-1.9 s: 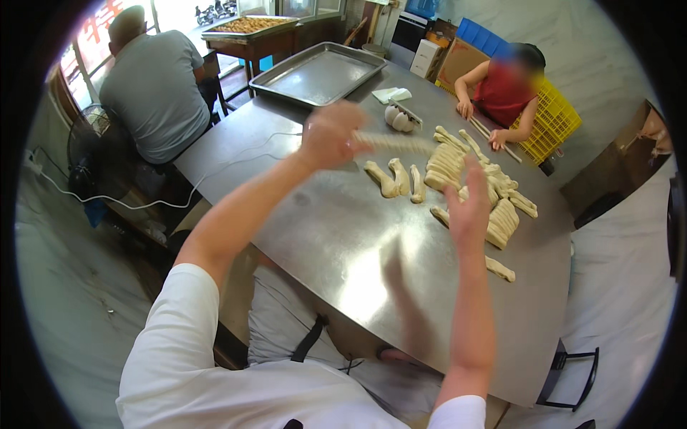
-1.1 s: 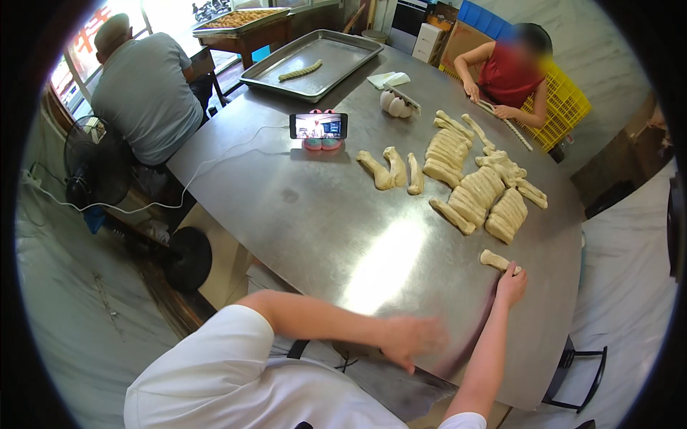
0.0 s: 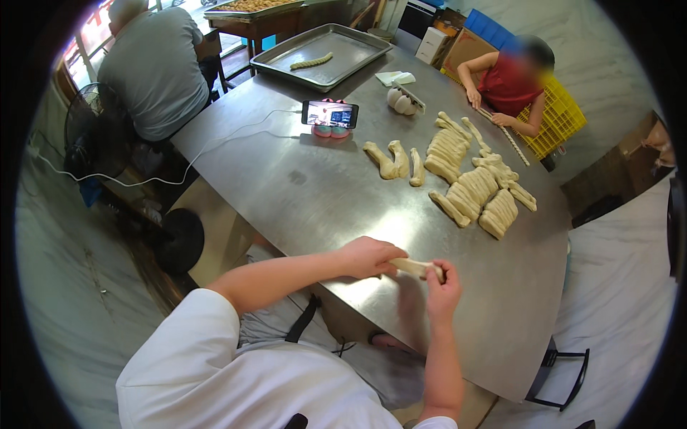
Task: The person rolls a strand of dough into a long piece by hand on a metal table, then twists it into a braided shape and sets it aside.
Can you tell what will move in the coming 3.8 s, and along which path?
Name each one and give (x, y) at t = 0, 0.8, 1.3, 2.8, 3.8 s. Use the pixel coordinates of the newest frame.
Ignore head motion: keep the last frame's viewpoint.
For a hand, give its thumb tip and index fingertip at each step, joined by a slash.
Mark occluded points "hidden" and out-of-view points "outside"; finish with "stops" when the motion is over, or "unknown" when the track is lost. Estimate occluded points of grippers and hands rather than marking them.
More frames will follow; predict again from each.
strand of dough: (415, 268) (386, 268) (384, 268) (385, 259) (382, 255)
left hand: (393, 274)/(403, 258) (368, 261)/(371, 253) (355, 256)/(365, 246) (374, 253)/(381, 231) (342, 216)/(350, 193)
right hand: (429, 268)/(432, 263) (402, 279)/(406, 276) (412, 293)/(417, 285) (405, 270)/(418, 251) (455, 292)/(473, 277)

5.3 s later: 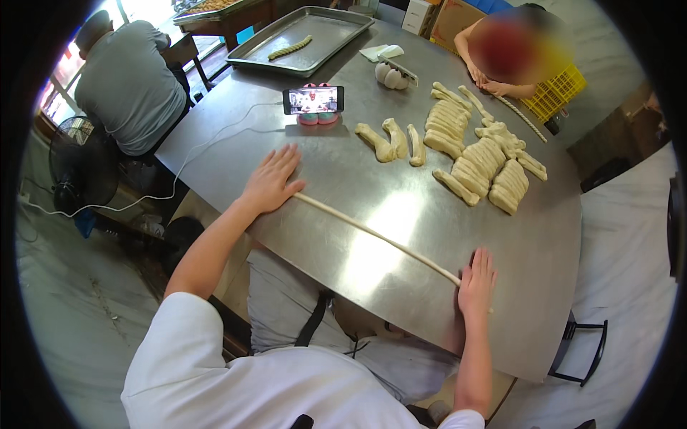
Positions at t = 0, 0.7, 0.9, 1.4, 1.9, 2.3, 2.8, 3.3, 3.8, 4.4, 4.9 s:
strand of dough: (381, 237) (385, 240) (372, 252) (396, 217) (390, 279) (361, 244) (409, 260) (390, 251) (396, 251) (403, 237) (402, 236)
left hand: (299, 185)/(294, 156) (281, 187)/(280, 159) (285, 174)/(278, 146) (291, 176)/(284, 149) (267, 218)/(261, 230) (304, 160)/(313, 147) (354, 240)/(356, 228) (321, 205)/(329, 199) (357, 220)/(355, 197) (363, 211)/(364, 189) (362, 225)/(365, 197)
right hand: (452, 284)/(463, 264) (483, 302)/(495, 284) (488, 297)/(501, 280) (490, 288)/(505, 278) (508, 305)/(505, 308) (459, 301)/(461, 283) (451, 269)/(455, 263) (456, 273)/(460, 274) (442, 270)/(446, 252) (456, 268)/(458, 263) (454, 278)/(456, 271)

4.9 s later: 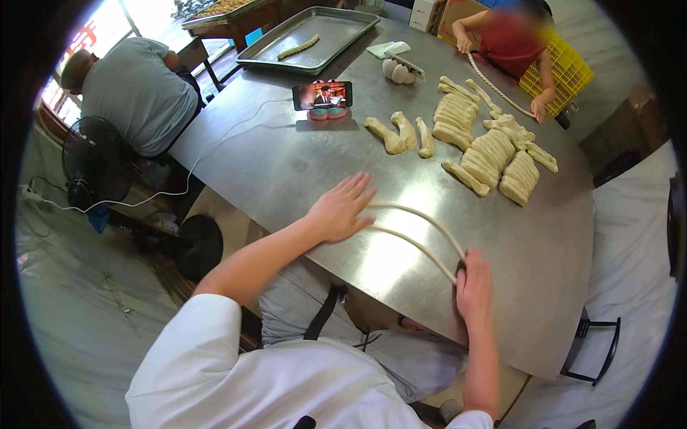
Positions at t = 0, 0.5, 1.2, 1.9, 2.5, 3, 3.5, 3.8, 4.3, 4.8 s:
strand of dough: (411, 226) (400, 255) (406, 222) (402, 239) (397, 244) (393, 251) (403, 225) (396, 245) (397, 219) (390, 251)
left hand: (370, 216)/(373, 188) (353, 254)/(364, 217) (392, 213)/(391, 177) (385, 235)/(380, 195) (386, 263)/(398, 227) (385, 270)/(396, 232) (416, 223)/(409, 186) (407, 260)/(412, 221) (425, 246)/(424, 206) (406, 290)/(422, 251)
right hand: (464, 269)/(466, 262) (463, 298)/(466, 291) (466, 254)/(472, 247) (474, 271)/(477, 261) (454, 286)/(456, 278) (467, 289)/(468, 282) (471, 255)/(473, 249) (468, 267)/(469, 258) (456, 254)/(460, 247) (457, 283)/(459, 269)

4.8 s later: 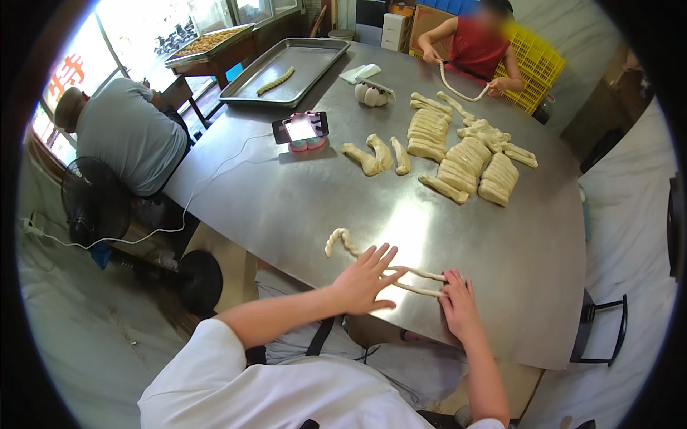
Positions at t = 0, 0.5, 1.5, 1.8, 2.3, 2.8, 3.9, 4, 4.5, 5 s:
strand of dough: (376, 267) (377, 254) (377, 266) (385, 261) (386, 253) (386, 246) (395, 257) (389, 247) (396, 253) (396, 239)
left hand: (395, 301)/(405, 263) (413, 276)/(410, 236) (412, 312)/(423, 277) (419, 310)/(430, 273) (443, 291)/(441, 252) (437, 296)/(446, 259) (435, 331)/(453, 289) (454, 301)/(461, 258) (443, 321)/(459, 283) (463, 292)/(471, 254)
right hand: (445, 288)/(446, 274) (449, 273)/(451, 265) (443, 297)/(444, 286) (445, 294)/(449, 289) (451, 277)/(455, 274) (442, 286)/(447, 279) (452, 303)/(455, 299) (460, 280)/(464, 278) (452, 299)/(458, 294) (466, 275)/(471, 269)

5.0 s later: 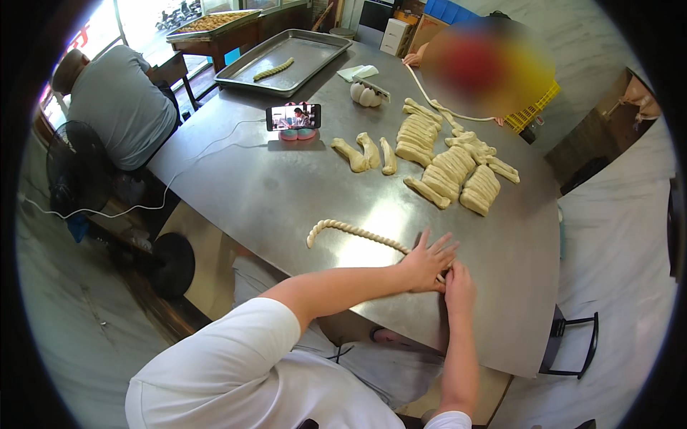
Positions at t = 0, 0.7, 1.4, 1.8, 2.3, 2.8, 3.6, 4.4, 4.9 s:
strand of dough: (379, 239) (383, 236) (385, 234) (383, 232) (385, 241) (386, 240) (368, 223) (357, 285) (392, 205)
left hand: (441, 296)/(451, 262) (447, 301)/(460, 271) (453, 297)/(466, 263) (449, 305)/(463, 273) (442, 321)/(456, 288) (377, 294)/(385, 262) (274, 205)/(272, 192) (318, 253)/(316, 244) (290, 198)/(292, 187)
right hand: (445, 281)/(450, 276) (452, 286)/(454, 281) (458, 280)/(460, 277) (457, 282)/(460, 278) (454, 297)/(456, 295) (435, 317)/(440, 308) (450, 276)/(461, 263) (438, 324)/(439, 323) (455, 313)/(458, 307)

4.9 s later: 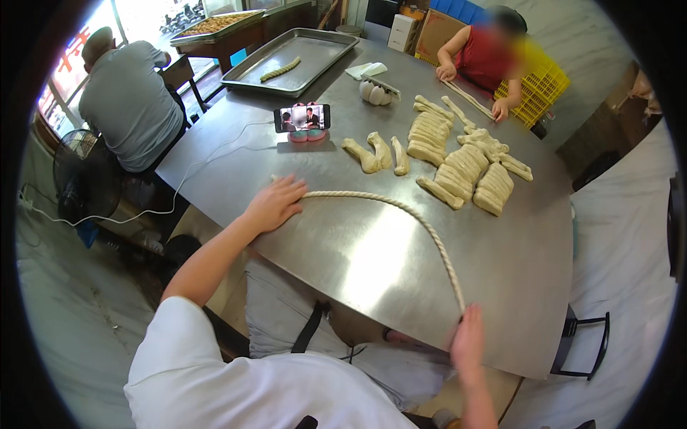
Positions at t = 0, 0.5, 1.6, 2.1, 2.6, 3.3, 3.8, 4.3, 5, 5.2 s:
strand of dough: (399, 205) (372, 262) (376, 258) (385, 253) (383, 225) (393, 263) (381, 202) (382, 238) (370, 279) (360, 296)
left hand: (296, 202)/(297, 190) (271, 214)/(271, 207) (263, 174)/(262, 170) (264, 235)/(263, 221) (304, 203)/(304, 188) (272, 208)/(269, 209) (262, 187)/(262, 177) (268, 180)/(264, 175) (238, 187)/(241, 182) (230, 173)/(228, 170)
right hand: (465, 312)/(469, 305) (468, 289)/(469, 282) (499, 301)/(499, 302) (482, 312)/(484, 304) (452, 260)/(455, 250) (518, 311)/(515, 310) (479, 301)/(494, 291) (488, 281)/(486, 280) (548, 317)/(548, 314) (544, 312)/(545, 315)

